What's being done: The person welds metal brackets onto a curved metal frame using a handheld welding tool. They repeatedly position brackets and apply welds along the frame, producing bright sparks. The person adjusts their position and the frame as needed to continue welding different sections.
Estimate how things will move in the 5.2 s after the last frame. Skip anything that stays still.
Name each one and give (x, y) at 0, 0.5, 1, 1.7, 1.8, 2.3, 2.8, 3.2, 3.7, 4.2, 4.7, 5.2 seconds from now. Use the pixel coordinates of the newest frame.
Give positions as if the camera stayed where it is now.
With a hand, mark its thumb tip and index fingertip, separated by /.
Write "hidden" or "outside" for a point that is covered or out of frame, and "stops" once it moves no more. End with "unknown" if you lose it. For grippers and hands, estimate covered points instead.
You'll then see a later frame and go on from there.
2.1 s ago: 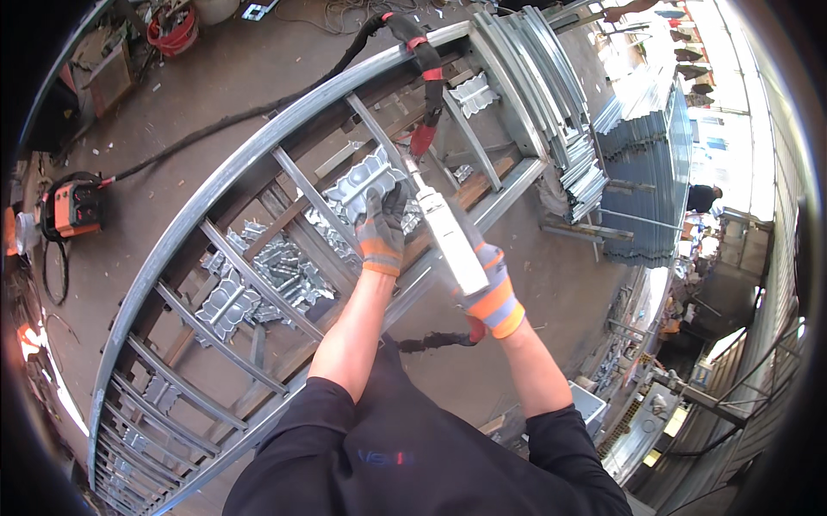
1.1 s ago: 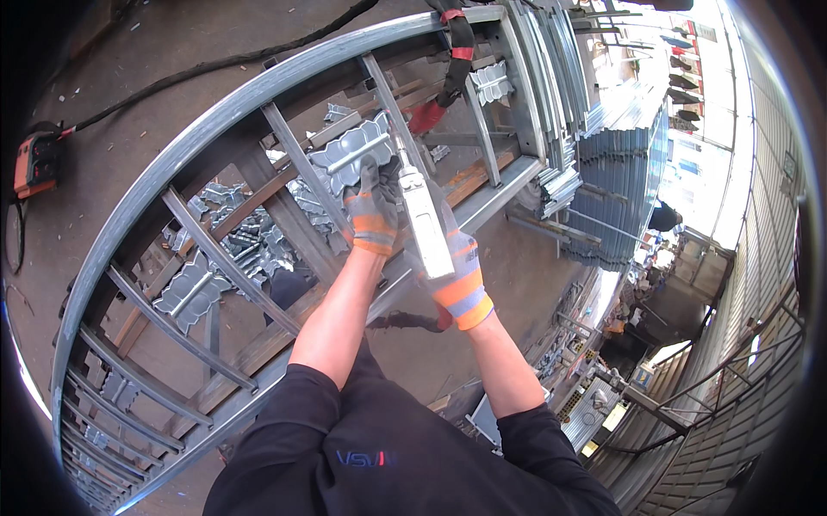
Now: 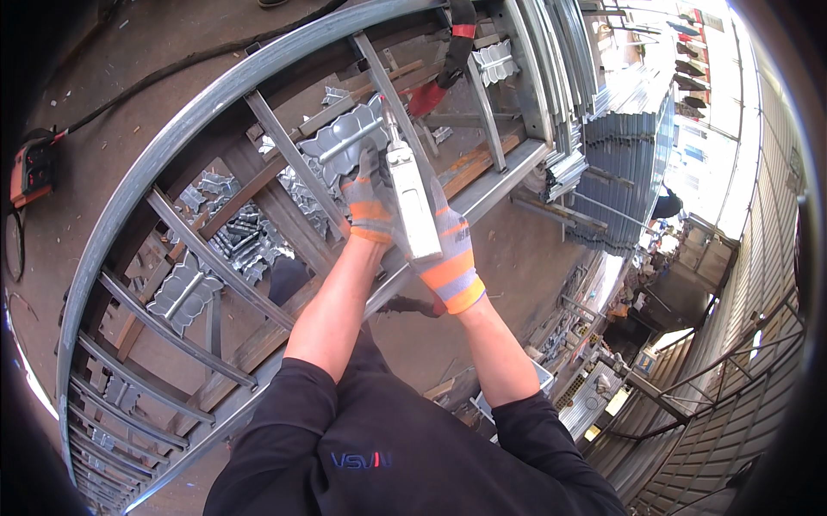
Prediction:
white handheld welding gun: (411, 197) (412, 195) (413, 195) (423, 193) (429, 205) (428, 240) (426, 237) (426, 237) (426, 237) (427, 240) (491, 248) (405, 214)
left hand: (357, 147)/(377, 146) (370, 147)/(376, 145) (359, 143)/(381, 147) (371, 146)/(370, 141) (369, 145)/(363, 136) (365, 147)/(362, 139) (361, 149)/(361, 142) (363, 148)/(362, 145) (365, 145)/(364, 145) (366, 153)/(375, 153) (228, 37)/(210, 40) (217, 51)/(192, 66)
right hand: (399, 230)/(406, 200) (398, 228)/(405, 200) (397, 229)/(408, 207) (406, 229)/(417, 181) (411, 238)/(420, 195) (409, 267)/(430, 225) (407, 265)/(427, 222) (407, 264)/(424, 228) (407, 264)/(423, 228) (408, 266)/(426, 226) (469, 285)/(477, 222) (415, 245)/(393, 191)

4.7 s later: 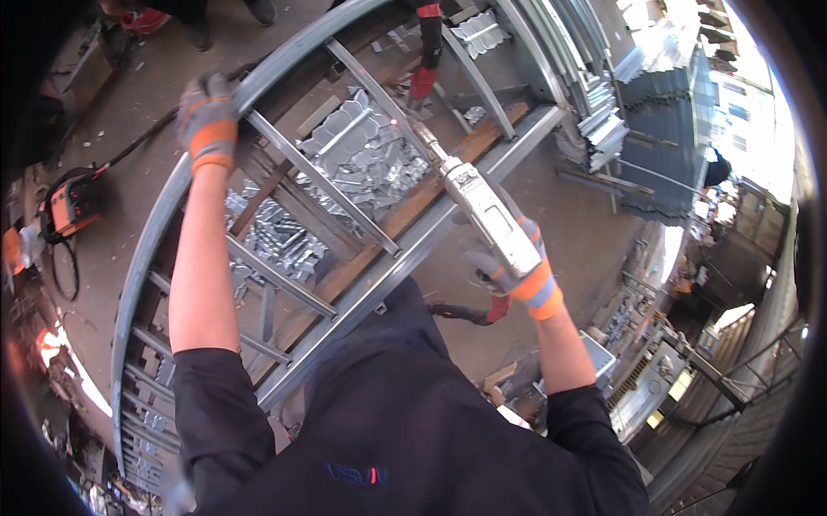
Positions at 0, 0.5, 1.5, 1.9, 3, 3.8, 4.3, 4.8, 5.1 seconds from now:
white handheld welding gun: (488, 215) (403, 192) (404, 201) (388, 199) (389, 200) (391, 197) (435, 197) (450, 219) (429, 221)
left hand: (221, 72)/(210, 76) (219, 83)/(205, 98) (305, 180)/(311, 172) (322, 198)/(333, 188) (296, 183)/(316, 172) (301, 186)/(320, 173) (314, 173)/(334, 172) (303, 173)/(332, 174) (312, 212)/(328, 207)
right hand: (470, 255)/(471, 191) (414, 221)/(390, 173) (409, 223)/(391, 165) (394, 221)/(372, 165) (394, 220)/(372, 168) (394, 217)/(372, 165) (432, 226)/(415, 168) (451, 246)/(431, 195) (434, 249)/(409, 196)

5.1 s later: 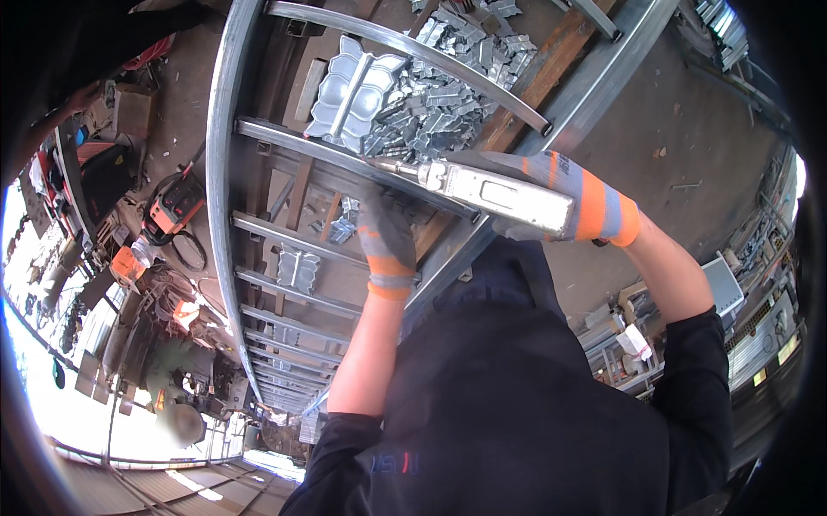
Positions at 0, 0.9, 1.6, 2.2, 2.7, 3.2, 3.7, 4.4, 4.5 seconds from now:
white handheld welding gun: (494, 193) (489, 184) (491, 189) (489, 189) (495, 193) (561, 261) (507, 378) (379, 423) (373, 425)
left hand: (363, 186)/(389, 165) (390, 170)/(414, 165) (395, 175)/(417, 168) (390, 174)/(414, 170) (403, 183)/(414, 175) (478, 231)/(450, 197) (466, 257)/(455, 234) (390, 352)/(385, 342) (388, 356)/(382, 346)
right hand: (503, 236)/(461, 159) (502, 235)/(459, 155) (501, 232)/(459, 157) (501, 230)/(459, 156) (500, 233)/(460, 157) (539, 278)/(541, 212) (488, 384)/(483, 359) (391, 422)/(366, 421) (388, 426)/(366, 422)

